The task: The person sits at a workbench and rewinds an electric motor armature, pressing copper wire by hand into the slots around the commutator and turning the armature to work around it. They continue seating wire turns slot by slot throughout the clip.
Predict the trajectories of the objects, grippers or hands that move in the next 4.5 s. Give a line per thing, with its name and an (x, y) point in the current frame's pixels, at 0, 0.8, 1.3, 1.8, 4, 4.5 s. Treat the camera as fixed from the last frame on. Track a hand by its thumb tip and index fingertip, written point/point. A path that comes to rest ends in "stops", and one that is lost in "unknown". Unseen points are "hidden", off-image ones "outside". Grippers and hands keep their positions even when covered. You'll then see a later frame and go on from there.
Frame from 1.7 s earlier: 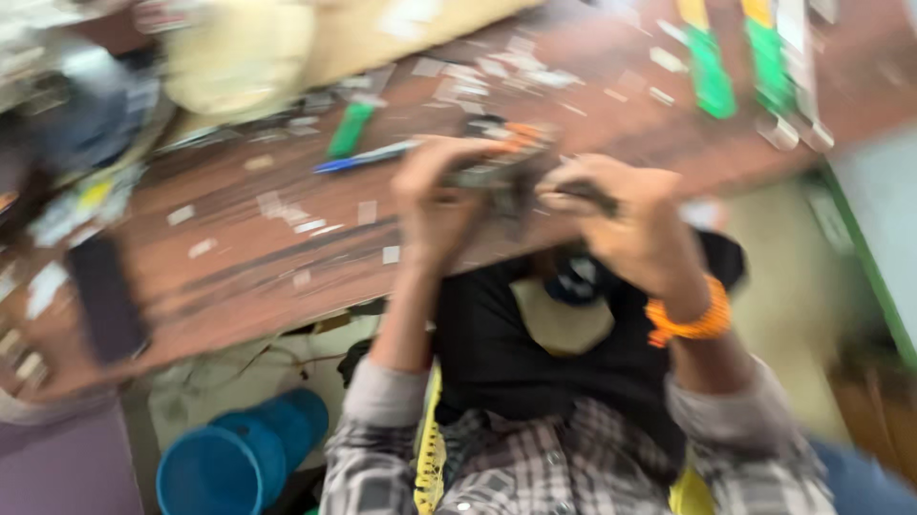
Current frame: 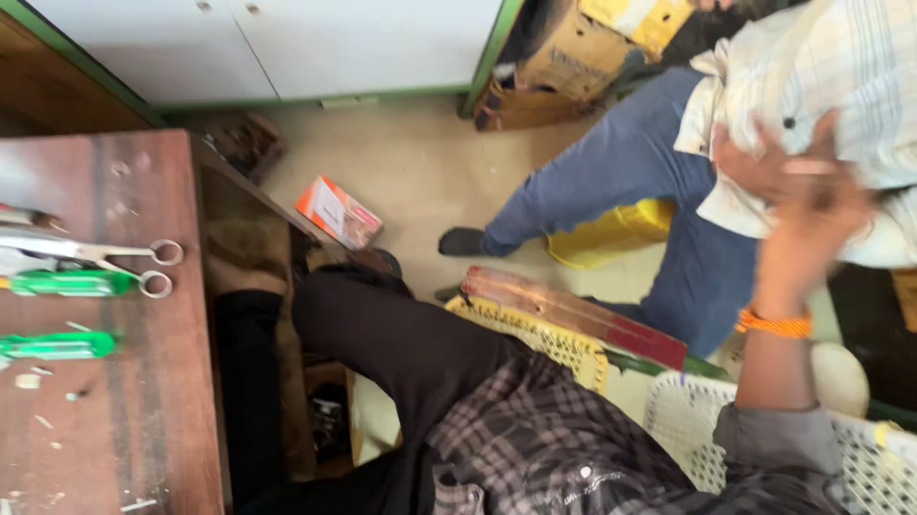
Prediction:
blue-headed hammer with wooden handle: hidden hidden (423, 186) (331, 262) hidden hidden
right hand: (795, 159)/(812, 150) (566, 132)/(573, 94) (471, 256)/(457, 240) (340, 286)/(306, 262) (454, 244)/(457, 272) (389, 229)/(392, 255)

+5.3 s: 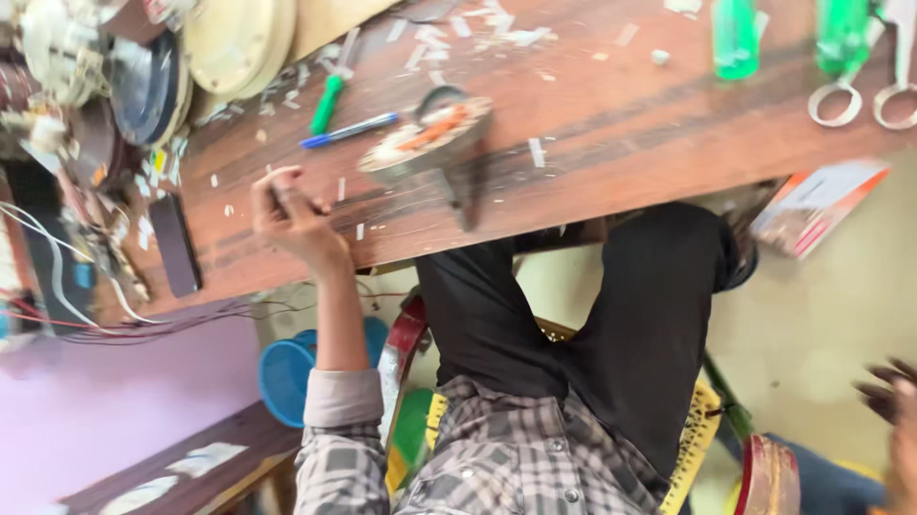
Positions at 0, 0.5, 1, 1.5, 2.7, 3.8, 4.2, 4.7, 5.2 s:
round slotted motor armature with shaft: (428, 140) (428, 140) (454, 122) (455, 120) (466, 120) (479, 115) (462, 118) (456, 115) (473, 116)
thin strand of copper wire: hidden hidden (542, 108) (468, 134) (492, 137) (475, 143) (484, 159) hidden hidden
left hand: (279, 176)/(297, 176) (337, 157)/(352, 157) (477, 104)/(497, 46) (464, 113)/(471, 92) (493, 140)/(467, 107) (467, 103)/(476, 94) (456, 112)/(461, 94) (455, 113)/(460, 88) (491, 143)/(468, 103)
right hand: (903, 343)/(888, 332) (726, 258)/(710, 247) (578, 111)/(564, 115) (475, 141)/(485, 146) (507, 139)/(506, 131) (479, 179)/(477, 170) (504, 193)/(500, 185) (578, 197)/(575, 187) (648, 213)/(623, 216)

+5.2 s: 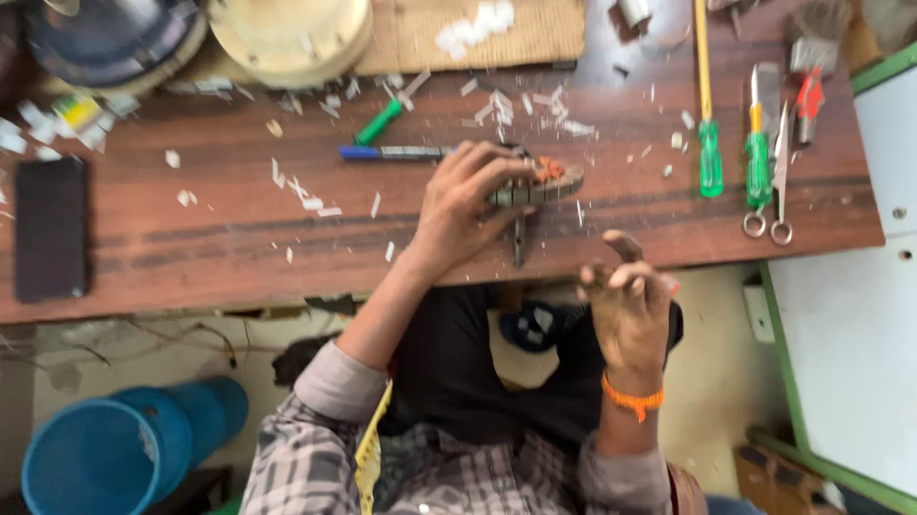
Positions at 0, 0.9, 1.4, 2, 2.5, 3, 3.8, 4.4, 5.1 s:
thin strand of copper wire: hidden (546, 174) hidden hidden hidden hidden (517, 230) (571, 234) (535, 169)
left hand: (526, 209)/(527, 174) (516, 209)/(527, 177) (521, 207)/(527, 174) (551, 169)/(552, 159) (550, 161)/(562, 151) (517, 164)/(537, 146) (508, 170)/(533, 109) (525, 204)/(528, 170) (532, 206)/(534, 172)
right hand: (640, 285)/(617, 286) (628, 164)/(595, 177) (614, 121)/(568, 105) (671, 113)/(622, 143) (653, 169)/(633, 152) (630, 256)/(592, 222) (523, 275)/(519, 274) (600, 254)/(581, 249) (566, 177)/(544, 167)

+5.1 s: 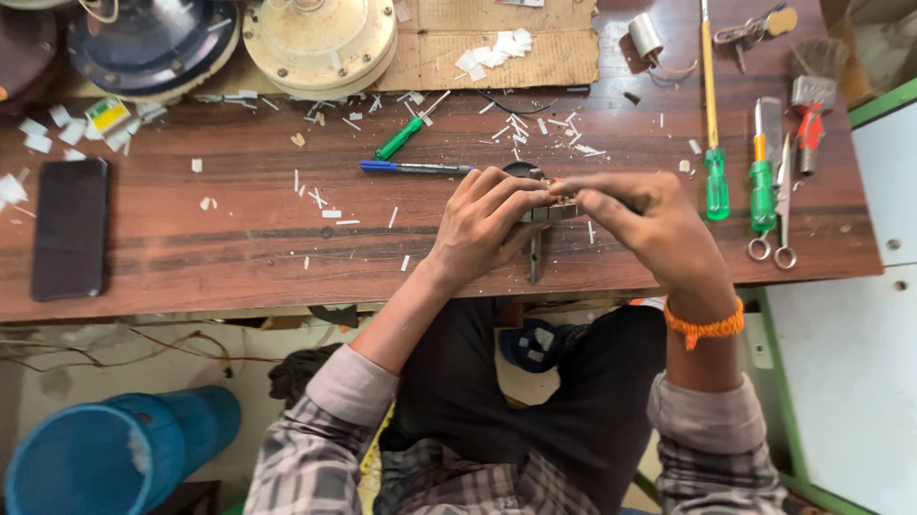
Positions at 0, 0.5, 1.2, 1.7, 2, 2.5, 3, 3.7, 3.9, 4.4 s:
thin strand of copper wire: (552, 190) (544, 201) (534, 215) (534, 226) hidden hidden hidden (553, 156) (562, 153) (540, 220)
left hand: (546, 225)/(550, 193) (553, 230)/(545, 188) (532, 189)/(545, 179) (522, 192)/(537, 181) (549, 237)/(550, 175) (539, 223)/(544, 190) (545, 223)/(544, 192) (559, 176)/(547, 164) (558, 177)/(551, 157) (533, 195)/(551, 181)
right hand: (581, 199)/(560, 188) (564, 154)/(546, 146) (541, 247)/(538, 237) (549, 263)/(538, 252) (575, 258)/(568, 247) (590, 224)/(579, 217) (590, 209)/(569, 200) (572, 152)/(558, 149) (586, 147)/(575, 155) (544, 251)/(540, 241)

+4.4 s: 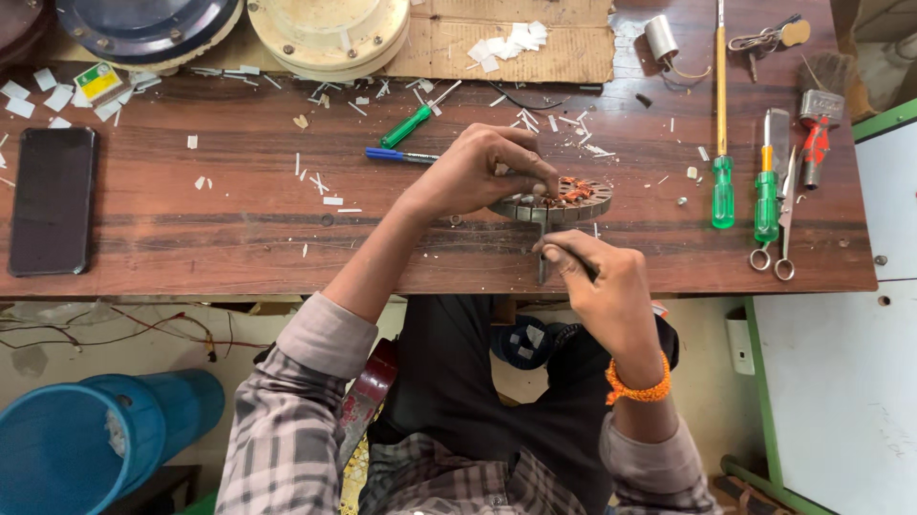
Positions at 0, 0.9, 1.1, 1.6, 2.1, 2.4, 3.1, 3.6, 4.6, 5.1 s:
round slotted motor armature with shaft: (553, 202) (563, 199) (562, 200) (563, 203) (551, 202) (543, 199) (520, 194) (532, 200) (558, 202) (564, 201)
thin strand of copper wire: (546, 219) hidden hidden (581, 204) hidden hidden hidden hidden hidden hidden
left hand: (540, 193)/(559, 179) (563, 222)/(564, 184) (555, 223)/(558, 189) (551, 224)/(560, 192) (541, 224)/(545, 187) (535, 241)/(539, 184) (511, 218)/(514, 183) (520, 221)/(525, 186) (549, 222)/(558, 191) (552, 222)/(564, 189)
right hand: (549, 251)/(545, 240) (608, 246)/(600, 242) (603, 235)/(594, 229) (608, 210)/(592, 208) (563, 289)/(551, 284) (529, 292)/(518, 288) (556, 288)/(546, 284) (600, 287)/(603, 278) (597, 261)/(590, 260) (620, 193)/(599, 180)

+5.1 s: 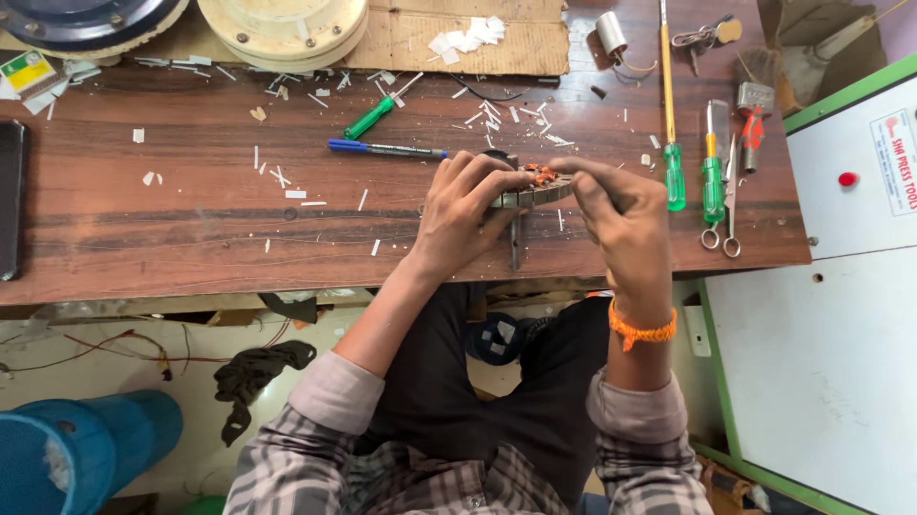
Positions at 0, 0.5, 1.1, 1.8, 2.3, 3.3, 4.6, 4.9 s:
thin strand of copper wire: hidden hidden hidden hidden hidden (526, 143) (505, 204) (508, 212)
left hand: (517, 211)/(527, 176) (531, 169)/(533, 157) (512, 180)/(521, 175) (528, 216)/(533, 163) (518, 213)/(523, 162) (501, 209)/(505, 177) (503, 189)/(513, 171) (500, 187)/(509, 174)
right hand: (580, 178)/(560, 166) (556, 143)/(538, 121) (530, 243)/(525, 236) (565, 263)/(557, 255) (577, 266)/(571, 255) (543, 124)/(541, 123) (509, 224)/(515, 215) (526, 233)/(529, 228)

